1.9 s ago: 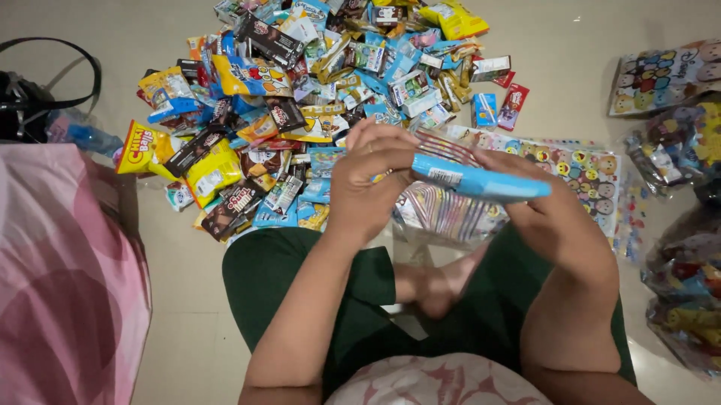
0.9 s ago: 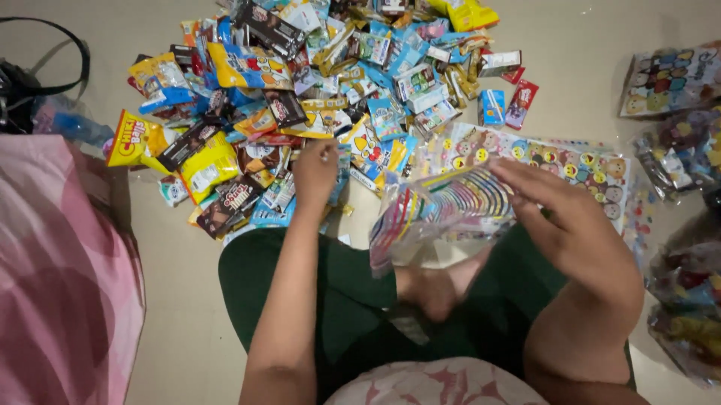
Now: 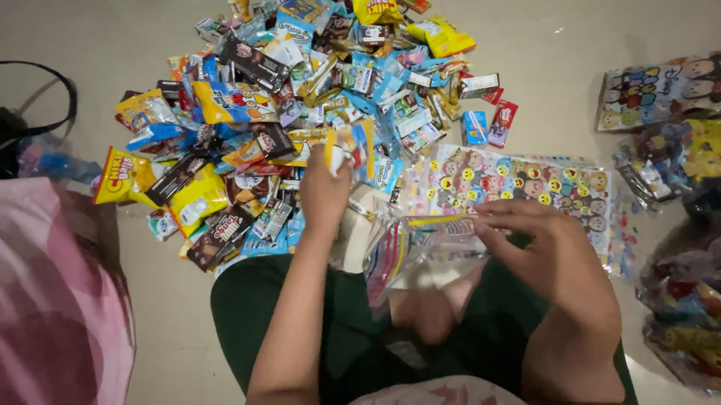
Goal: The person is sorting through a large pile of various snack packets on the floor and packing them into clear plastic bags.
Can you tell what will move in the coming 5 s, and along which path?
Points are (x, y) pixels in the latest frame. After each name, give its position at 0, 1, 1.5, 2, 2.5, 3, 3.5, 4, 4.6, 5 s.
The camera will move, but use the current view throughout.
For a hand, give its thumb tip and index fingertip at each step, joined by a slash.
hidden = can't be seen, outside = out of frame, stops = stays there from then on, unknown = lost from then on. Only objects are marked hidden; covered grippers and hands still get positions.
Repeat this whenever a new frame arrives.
rainbow-striped plastic bag: (422, 250) (452, 264) (451, 244) (444, 248) (437, 246) (390, 254) (374, 253) (383, 255) (380, 240) (385, 243)
yellow and blue chicken snack bag: (351, 152) (427, 278) (423, 228) (416, 246) (409, 262) (389, 267) (366, 272) (366, 275) (370, 267) (371, 263)
left hand: (348, 161)/(325, 143) (418, 286)/(432, 241) (445, 253)/(407, 178) (436, 219)/(425, 171) (376, 223)/(379, 235) (316, 237)/(316, 251) (318, 253)/(333, 253) (334, 254)/(336, 207) (338, 244)/(342, 191) (329, 250)/(341, 197)
right hand: (479, 231)/(473, 224) (470, 289)/(450, 196) (469, 267)/(441, 206) (483, 257)/(456, 223) (501, 254)/(482, 232) (460, 175)/(457, 163) (370, 214)/(365, 212) (403, 200)/(393, 190) (511, 204)/(553, 173) (419, 242)/(412, 201)

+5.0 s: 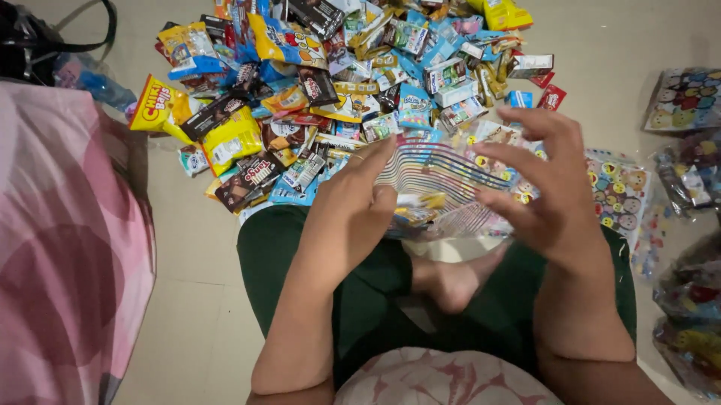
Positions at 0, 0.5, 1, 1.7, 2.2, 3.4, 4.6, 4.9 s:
rainbow-striped plastic bag: (437, 189) (449, 205) (447, 190) (455, 227) (450, 250) (410, 210) (441, 239) (441, 239)
yellow and blue chicken snack bag: (417, 209) (404, 199) hidden hidden hidden hidden hidden hidden
dark brown wafer packet: hidden hidden (396, 105) (496, 54) (462, 223) hidden hidden hidden
slim red snack packet: hidden hidden hidden hidden hidden (341, 53) (389, 171) (414, 232)
left hand: (380, 188)/(397, 139) (393, 211)/(397, 160) (383, 191)/(414, 169) (397, 231)/(405, 175) (411, 264)/(411, 208) (350, 204)/(367, 150) (403, 275)/(410, 202) (390, 263)/(406, 193)
right hand: (476, 189)/(476, 147) (458, 115)/(453, 104) (387, 129)/(389, 118) (548, 72)/(547, 62) (525, 284)/(519, 264) (357, 86)/(338, 56) (505, 257)/(503, 223) (575, 223)/(571, 171)

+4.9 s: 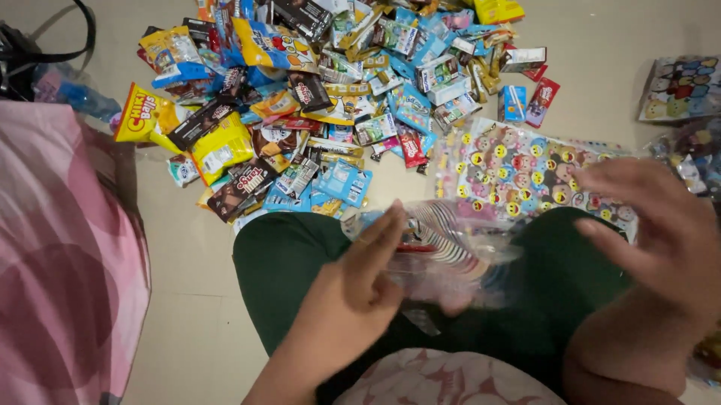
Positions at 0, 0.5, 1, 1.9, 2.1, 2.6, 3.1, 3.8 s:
rainbow-striped plastic bag: (439, 250) (388, 186) (452, 110) outside outside (700, 223) stops
slim red snack packet: (412, 249) (441, 192) (457, 161) hidden hidden hidden hidden hidden
clear emoji-print plastic bag: (535, 178) (535, 178) (535, 178) (535, 178) (535, 178) (535, 178) (534, 178) (473, 190)
left hand: (389, 281)/(403, 209) (330, 175)/(332, 114) (362, 221)/(358, 211) (429, 259)/(413, 271) (426, 257)/(411, 270) (442, 269)/(435, 268) (449, 272)/(441, 262) (399, 206)/(396, 201)
right hand: (575, 232)/(570, 180) (410, 215)/(399, 189) (488, 149)/(485, 162) outside outside (493, 152)/(522, 136) (461, 181)/(466, 167) (414, 209)/(426, 188)

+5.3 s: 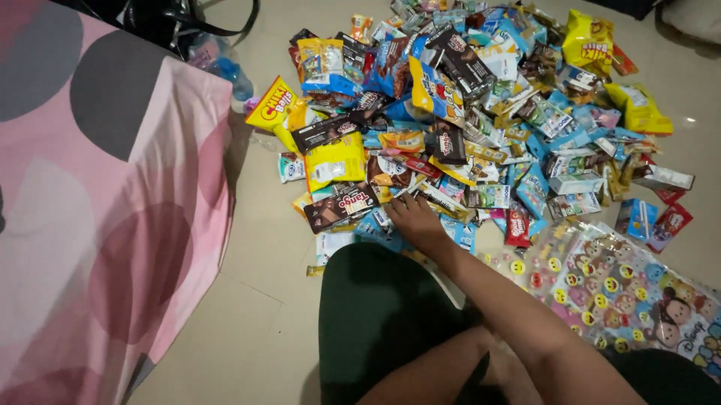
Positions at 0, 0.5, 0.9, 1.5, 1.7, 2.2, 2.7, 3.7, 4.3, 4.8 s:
clear emoji-print plastic bag: (552, 281) (574, 281) (570, 302) (603, 330) (602, 340) (679, 366) outside outside outside outside
small milk carton: (390, 216) (494, 274) (525, 305) (523, 307) (536, 310) (574, 314) (602, 384) (605, 373) hidden hidden
light blue candy packet with colorful dots: (454, 234) (454, 234) (454, 234) (454, 234) (454, 234) (454, 234) (454, 234) (444, 249) (633, 281) outside
left hand: (449, 227)/(445, 229) (453, 234)/(458, 237) (493, 291)/(486, 285) (506, 289)/(501, 306) (525, 280)/(514, 305) (566, 269)/(558, 293) (666, 303)/(638, 346) (450, 266)/(457, 257) (609, 269)/(605, 246) outside/(717, 352)
right hand: (393, 217)/(387, 209) (496, 265)/(494, 272) (523, 297)/(521, 301) (512, 297)/(518, 295) (546, 296)/(543, 286) (639, 287)/(626, 273) outside/(720, 259) (700, 345)/(697, 305) outside/(693, 349) outside/(695, 337)

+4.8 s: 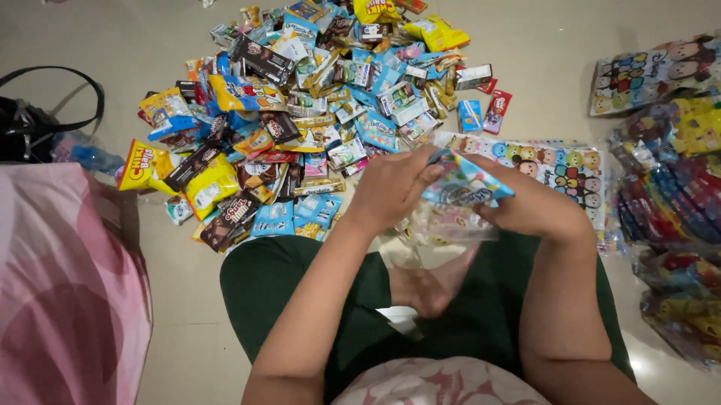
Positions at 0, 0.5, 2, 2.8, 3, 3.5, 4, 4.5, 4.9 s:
clear emoji-print plastic bag: (445, 214) (437, 203) (402, 170) (394, 164) (396, 150) (334, 137) (328, 149) (383, 135) (412, 171)
light blue candy packet with colorful dots: (464, 182) (457, 186) (376, 149) hidden hidden hidden hidden hidden hidden
red snack packet: (377, 157) (377, 157) (377, 157) (377, 157) (377, 157) (386, 168) (387, 167) (500, 77) (422, 116)
left hand: (439, 169)/(443, 154) (429, 189)/(425, 185) (334, 145)/(355, 130) (369, 178)/(360, 176) (370, 172)/(350, 173) (373, 176)/(365, 169) (357, 169)/(362, 161) (400, 165)/(413, 169) (386, 189)/(394, 196)
right hand: (475, 206)/(452, 156) (480, 194)/(447, 171) (480, 170)/(472, 164) (442, 117)/(435, 112) (436, 98)/(427, 88) (395, 194)/(382, 179) (393, 183)/(385, 178) (544, 87)/(529, 86) (458, 124)/(454, 100)

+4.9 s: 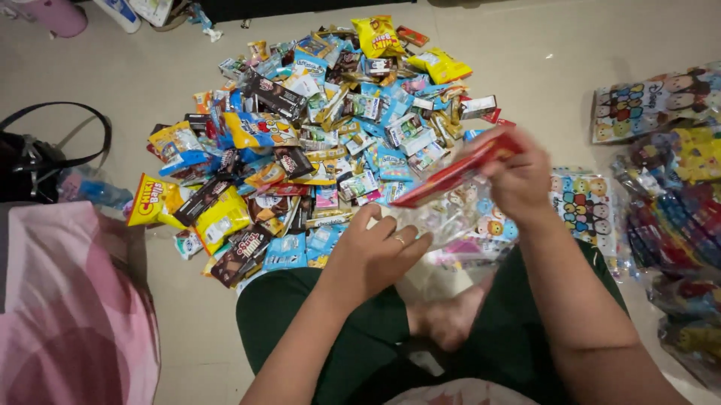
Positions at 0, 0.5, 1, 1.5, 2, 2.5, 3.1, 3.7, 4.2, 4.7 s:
clear emoji-print plastic bag: (439, 214) (423, 217) (423, 210) (410, 205) (402, 190) (404, 191) (412, 195) (379, 190) (383, 196) (406, 191)
red snack packet: (456, 169) (430, 211) hidden hidden hidden hidden hidden hidden (355, 204) (358, 207)
small pink and white candy packet: hidden hidden hidden hidden hidden hidden hidden hidden (373, 203) (507, 123)
left hand: (414, 233)/(421, 239) (413, 228)/(414, 227) (404, 224)/(392, 230) (383, 201)/(379, 203) (373, 189)/(372, 190) (380, 198)/(381, 200) (399, 205)/(389, 212) (367, 203)/(349, 220) (357, 209)/(353, 225) (391, 237)/(395, 226)
right hand: (485, 170)/(476, 144) (429, 215)/(420, 210) (451, 185)/(448, 180) (467, 134)/(458, 136) (423, 221)/(425, 224) (423, 212)/(430, 216) (455, 169)/(456, 161) (412, 198)/(410, 199) (385, 201)/(385, 202) (496, 133)/(495, 132)

